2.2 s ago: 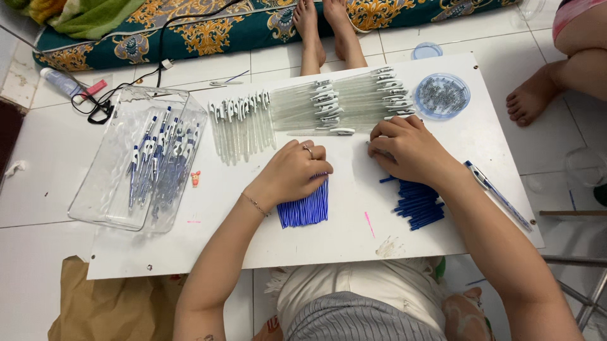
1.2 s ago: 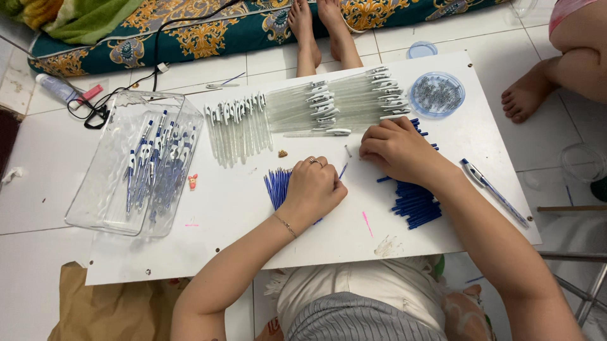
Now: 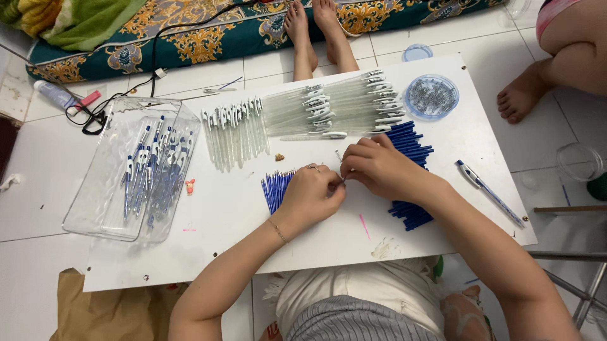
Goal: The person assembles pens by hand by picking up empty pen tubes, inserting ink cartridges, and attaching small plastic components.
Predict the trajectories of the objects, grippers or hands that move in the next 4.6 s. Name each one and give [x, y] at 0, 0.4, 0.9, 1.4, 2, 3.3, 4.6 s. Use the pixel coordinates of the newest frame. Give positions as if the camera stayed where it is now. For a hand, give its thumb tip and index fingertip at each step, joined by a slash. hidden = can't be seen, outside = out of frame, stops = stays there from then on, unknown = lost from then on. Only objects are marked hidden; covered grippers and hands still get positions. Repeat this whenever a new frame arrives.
thin blue ink cartridge: [336, 186] [335, 163] [335, 165] [336, 165] [338, 167] [342, 166] hidden
clear pen barrel with white clip: hidden hidden hidden hidden [365, 130] [387, 137] [337, 157]
left hand: [341, 188]/[338, 189] [335, 164]/[337, 167] [337, 165]/[339, 171] [339, 166]/[339, 171] [336, 166]/[339, 170] [339, 168]/[343, 170] [335, 167]/[341, 156]
right hand: [344, 177]/[347, 174] [394, 146]/[393, 141] [426, 156]/[408, 147] [419, 157]/[413, 157] [384, 136]/[386, 124] [367, 141]/[364, 142] [425, 158]/[414, 149]

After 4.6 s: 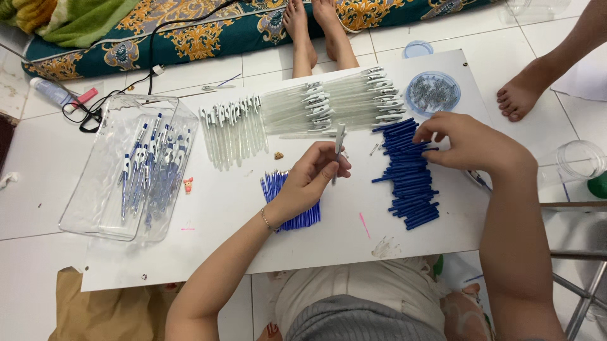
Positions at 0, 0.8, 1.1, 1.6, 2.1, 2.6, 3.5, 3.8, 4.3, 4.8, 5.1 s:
clear pen barrel with white clip: [338, 154] [342, 158] [340, 158] [334, 153] [332, 150] [327, 149] [329, 153] [328, 153] [187, 102] hidden hidden
dark blue plastic plunger: [417, 147] [404, 125] [386, 131] [385, 133] [382, 137] [373, 140] [356, 151] [354, 151] [202, 92] hidden hidden
left hand: [336, 164]/[342, 153] [335, 165]/[348, 152] [335, 164]/[348, 152] [327, 157]/[339, 144] [319, 151]/[336, 141] [314, 149]/[332, 139] [321, 152]/[321, 141] [322, 152]/[321, 142] [189, 114]/[191, 100] [154, 153]/[146, 146] [288, 144]/[290, 143]
right hand: [427, 154]/[416, 146] [422, 128]/[416, 125] [398, 132]/[391, 126] [399, 130]/[392, 126] [385, 132]/[380, 138] [379, 132]/[373, 141] [367, 152]/[365, 135] [367, 153]/[365, 138] [391, 128]/[384, 128] [374, 155]/[371, 154] [373, 156]/[372, 153]

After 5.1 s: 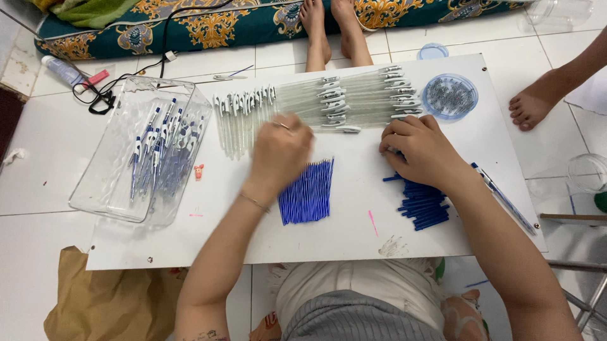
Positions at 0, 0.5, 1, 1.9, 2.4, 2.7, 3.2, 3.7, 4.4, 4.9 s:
thin blue ink cartridge: hidden [332, 190] [345, 191] [351, 172] [344, 143] [339, 140] [340, 142] [350, 150] [368, 154] hidden
clear pen barrel with white clip: [327, 129] [327, 129] [327, 129] [327, 129] [327, 129] [326, 129] [356, 132] [411, 119] [400, 148] [347, 157]
thin blue ink cartridge: hidden hidden [339, 192] [341, 182] [342, 176] stops
left hand: [303, 137]/[305, 136] [333, 169]/[337, 167] [350, 182]/[356, 172] [357, 174]/[353, 175] [347, 147]/[351, 156] [345, 143]/[350, 151] [345, 146]/[348, 154] [350, 154]/[349, 156] [306, 149]/[337, 124] [350, 161]/[362, 157]
right hand: [387, 154]/[385, 152] [386, 158]/[385, 153] [370, 162]/[367, 161] [371, 155]/[369, 152] [382, 133]/[380, 123] [355, 139]/[359, 131] [377, 134]/[380, 124] [388, 120]/[380, 126] [371, 150]/[369, 146] [374, 160]/[373, 148]

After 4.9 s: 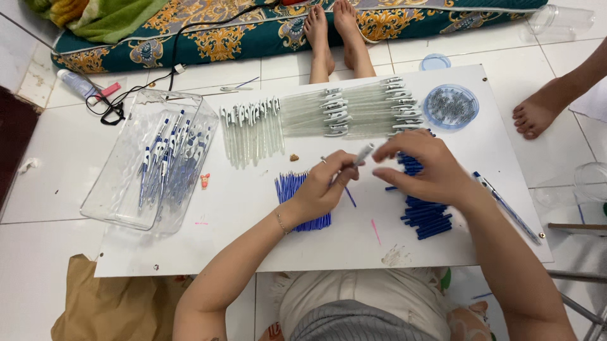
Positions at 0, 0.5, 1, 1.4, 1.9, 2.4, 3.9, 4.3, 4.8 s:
clear pen barrel with white clip: [349, 166] [346, 161] [352, 155] [346, 155] [342, 153] [338, 156] [333, 152] [337, 156] [341, 163]
dark blue plastic plunger: [403, 187] [402, 170] [414, 132] [408, 138] [394, 151] [388, 153] [382, 149] [382, 156] [366, 165]
left hand: [352, 170]/[364, 165] [349, 164]/[356, 157] [347, 158]/[350, 152] [342, 155]/[344, 153] [331, 150]/[333, 158] [331, 149]/[328, 161] [326, 148]/[324, 156] [329, 151]/[327, 161] [335, 158]/[331, 166]
right hand: [375, 169]/[374, 157] [394, 179]/[394, 174] [414, 133]/[415, 121] [405, 138]/[407, 126] [388, 148]/[385, 146] [384, 150]/[382, 148] [390, 147]/[391, 143] [380, 155]/[382, 153] [373, 168]/[375, 159]

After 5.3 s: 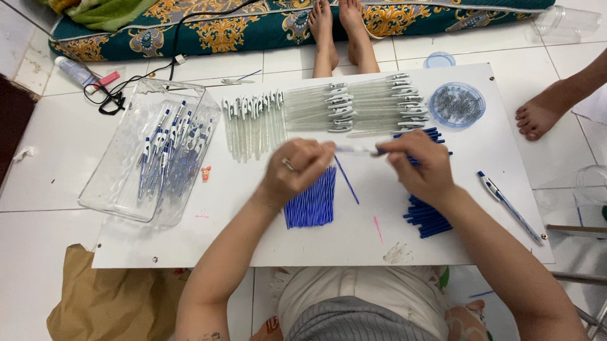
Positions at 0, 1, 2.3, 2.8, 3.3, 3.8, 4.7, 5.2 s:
thin blue ink cartridge: [347, 180] [347, 180] [337, 151] [334, 148] [367, 130] [401, 126] [424, 122] [418, 123]
clear pen barrel with white clip: hidden hidden hidden hidden hidden [319, 130] [344, 133] [348, 144]
left hand: [333, 149]/[329, 154] [279, 116]/[280, 118] [329, 143]/[327, 137] [325, 141]/[324, 138] [332, 134]/[338, 130] [326, 121]/[328, 114] [346, 131]/[344, 126] [357, 144]/[359, 137]
right hand: [390, 155]/[379, 148] [394, 159]/[396, 154] [362, 170]/[358, 167] [360, 170]/[356, 167] [367, 157]/[364, 149] [383, 144]/[381, 136] [391, 132]/[394, 122] [390, 140]/[390, 130]

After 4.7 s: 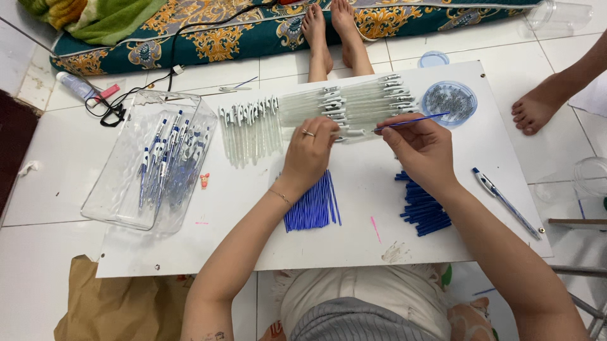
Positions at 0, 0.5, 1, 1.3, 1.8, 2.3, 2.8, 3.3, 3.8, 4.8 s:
clear pen barrel with white clip: [337, 135] [341, 146] [333, 139] [335, 145] [335, 148] [339, 152] [339, 153] [331, 148] [337, 151] [152, 160]
dark blue plastic plunger: hidden hidden hidden [411, 147] [412, 136] [390, 143] [383, 149] [380, 142] [363, 151] hidden
left hand: [338, 133]/[337, 128] [350, 145]/[351, 138] [334, 143]/[340, 134] [339, 146]/[344, 137] [339, 146]/[348, 138] [343, 150]/[352, 141] [339, 149]/[352, 143] [332, 143]/[344, 136] [339, 148]/[346, 138] [161, 157]/[134, 136]
right hand: [382, 133]/[384, 123] [381, 140]/[381, 131] [409, 150]/[399, 141] [403, 155]/[401, 148] [401, 133]/[396, 130] [383, 144]/[380, 136] [376, 145]/[372, 140] [387, 138]/[384, 137] [371, 150]/[372, 148] [401, 153]/[397, 147]

